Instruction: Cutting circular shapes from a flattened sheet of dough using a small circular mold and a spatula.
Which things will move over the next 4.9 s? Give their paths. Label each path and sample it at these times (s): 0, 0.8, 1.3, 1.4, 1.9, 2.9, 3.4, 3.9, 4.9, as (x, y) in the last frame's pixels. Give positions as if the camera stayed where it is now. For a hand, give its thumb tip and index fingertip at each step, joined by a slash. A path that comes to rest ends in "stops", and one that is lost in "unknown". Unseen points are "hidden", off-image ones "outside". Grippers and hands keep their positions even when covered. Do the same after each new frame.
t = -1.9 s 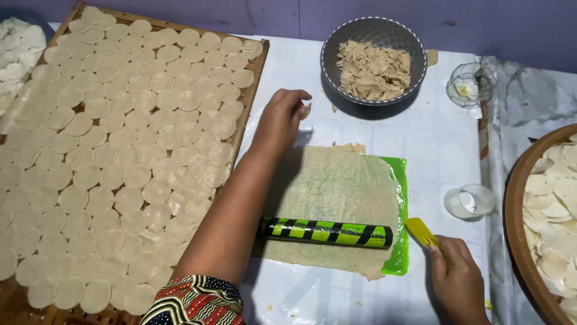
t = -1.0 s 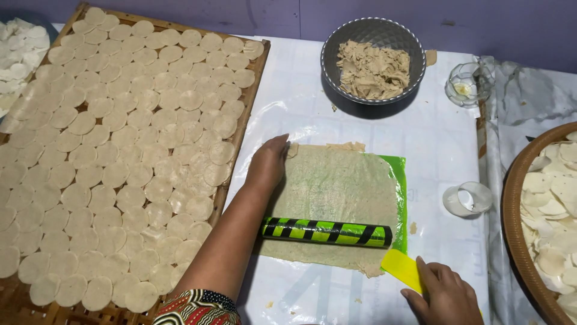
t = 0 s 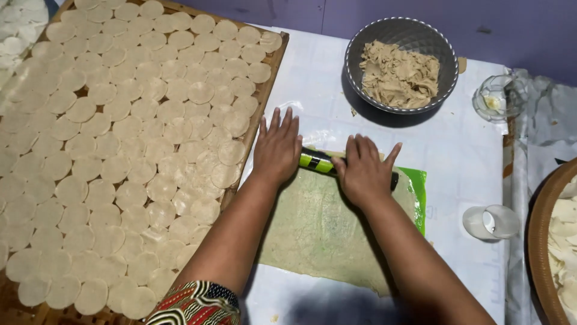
green and black striped rolling pin: (330, 165) (320, 209) (328, 175) (324, 181) (328, 169) (329, 218) (337, 273) (334, 282) (317, 308)
yellow plastic spatula: hidden hidden hidden hidden hidden (433, 312) (447, 283) (360, 168) (409, 168)
small scrap of dough: hidden hidden hidden hidden hidden (303, 162) (303, 162) (303, 162) (323, 154)
left hand: (300, 138)/(295, 118) (283, 201)/(273, 175) (296, 134)/(284, 110) (292, 148)/(280, 123) (295, 138)/(283, 118) (296, 245)/(293, 216) (296, 298)/(298, 267) (297, 308)/(294, 269) (316, 154)/(314, 142)
right hand: (335, 161)/(351, 139) (330, 227)/(333, 199) (329, 148)/(345, 122) (324, 167)/(341, 139) (330, 152)/(343, 128) (425, 307)/(435, 277) (440, 280)/(449, 274) (356, 167)/(357, 161) (401, 167)/(402, 164)

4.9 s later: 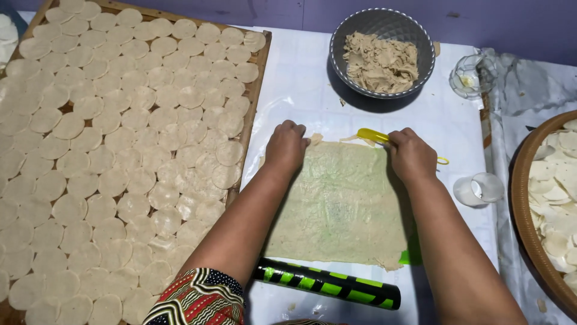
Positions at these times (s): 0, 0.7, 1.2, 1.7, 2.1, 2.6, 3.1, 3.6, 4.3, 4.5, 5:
green and black striped rolling pin: (326, 283) (326, 283) (326, 283) (326, 283) (317, 293) (310, 215) (310, 193) (309, 222) (307, 229) (308, 207) (307, 181)
yellow plastic spatula: (397, 144) (364, 136) (325, 183) (386, 220) stops
small scrap of dough: (315, 139) (274, 141) (249, 195) (254, 207) (257, 217) hidden hidden hidden hidden hidden hidden
left hand: (307, 141)/(304, 130) (281, 140)/(282, 127) (250, 189)/(252, 181) (257, 218)/(266, 200) (254, 213)/(260, 208) (246, 196)/(247, 172) (259, 150)/(247, 128) (251, 202)/(237, 174) (246, 242)/(239, 213) (266, 219)/(254, 190) (275, 163)/(265, 138)
right hand: (389, 144)/(389, 142) (346, 140)/(352, 133) (313, 189)/(322, 177) (380, 258)/(387, 233) outside/(310, 296) (313, 248)/(305, 214) (302, 178)/(311, 154) (293, 233)/(308, 196) (311, 245)/(300, 220) (297, 224)/(302, 194) (293, 169)/(302, 139)

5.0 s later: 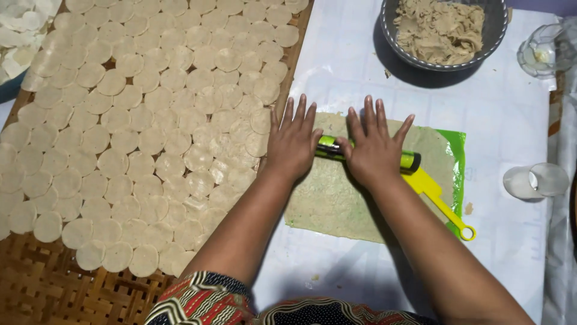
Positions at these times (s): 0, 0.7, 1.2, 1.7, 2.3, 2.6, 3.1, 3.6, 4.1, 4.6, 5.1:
green and black striped rolling pin: (350, 152) (340, 165) (321, 157) (323, 161) (330, 155) (330, 155) (330, 155) (330, 155) (330, 155) (330, 155) (320, 153)
yellow plastic spatula: (435, 198) (435, 199) (489, 195) (528, 133) (435, 24) (432, 18) (432, 20) outside (517, 189) (484, 197) (527, 259)
lump of beige dough: hidden hidden hidden hidden hidden hidden hidden outside (473, 170) (448, 170) (449, 154)
left hand: (321, 130)/(312, 104) (346, 184)/(352, 159) (336, 175)/(328, 152) (361, 158)/(339, 129) (415, 32)/(375, 2) (416, 42)/(386, 4) (417, 38)/(385, 8) (414, 36)/(399, 4) (434, 177)/(454, 149) (426, 187)/(440, 157) (336, 175)/(317, 145)
right hand: (339, 137)/(351, 107) (434, 207)/(443, 202) (482, 208)/(491, 201) (513, 131)/(510, 133) (426, 26)/(434, 25) (425, 20)/(419, 22) (423, 12)/(420, 14) outside/(475, 1) (495, 197)/(492, 191) (459, 210)/(452, 171) (479, 243)/(494, 222)

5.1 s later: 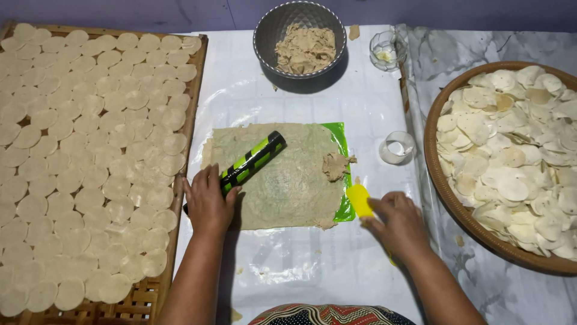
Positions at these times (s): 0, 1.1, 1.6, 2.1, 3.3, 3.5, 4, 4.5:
green and black striped rolling pin: (235, 174) (313, 171) (322, 163) (321, 172) (326, 184) (327, 191) (328, 197) (334, 228)
yellow plastic spatula: (371, 219) (410, 228) stops
left hand: (239, 189)/(215, 165) (302, 188)/(301, 163) (316, 157)/(314, 143) (307, 155)/(299, 135) (302, 160)/(296, 133) (304, 177)/(300, 152) (306, 173)/(291, 147) (311, 243)/(309, 216)
right hand: (366, 221)/(371, 200) (401, 197)/(412, 198) (347, 143)/(346, 133) (339, 153)/(352, 128) (341, 156)/(345, 132) (344, 175)/(351, 149) (343, 168)/(348, 145) (359, 248)/(356, 214)

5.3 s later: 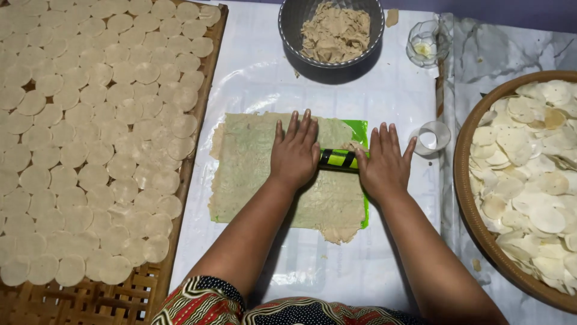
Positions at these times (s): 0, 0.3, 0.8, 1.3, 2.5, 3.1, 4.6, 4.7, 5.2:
green and black striped rolling pin: (339, 160) (340, 149) (335, 136) (336, 118) (340, 161) (334, 119) (340, 181) (338, 182) (338, 210)
left hand: (316, 146)/(313, 119) (323, 123)/(316, 95) (310, 122)/(304, 99) (311, 81)/(290, 61) (319, 168)/(309, 137) (305, 90)/(290, 67) (325, 153)/(314, 132) (321, 139)/(303, 117) (315, 192)/(308, 166)
right hand: (358, 150)/(376, 129) (355, 134)/(372, 107) (355, 130)/(377, 111) (352, 81)/(367, 64) (351, 175)/(375, 145) (353, 86)/(374, 65) (360, 163)/(370, 139) (360, 148)/(368, 128) (361, 199)/(374, 171)

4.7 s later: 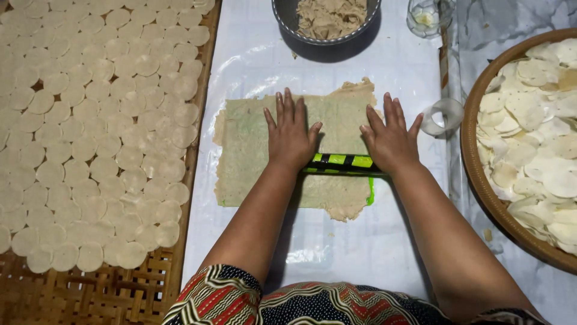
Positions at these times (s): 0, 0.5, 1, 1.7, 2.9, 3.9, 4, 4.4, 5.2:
green and black striped rolling pin: (341, 164) (342, 192) (342, 231) (347, 172) (347, 177) (336, 124) (334, 134) stops
left hand: (320, 122)/(302, 100) (317, 175)/(309, 149) (302, 238)/(308, 216) (325, 149)/(313, 118) (314, 186)/(316, 163) (314, 100)/(297, 72) (313, 122)/(296, 94) (308, 131)/(297, 106) (310, 126)/(295, 98)
right hand: (362, 128)/(369, 106) (365, 180)/(377, 150) (378, 244)/(379, 216) (369, 143)/(382, 115) (376, 193)/(375, 170) (352, 104)/(374, 73) (352, 128)/(375, 94) (350, 128)/(370, 99) (349, 123)/(368, 92)

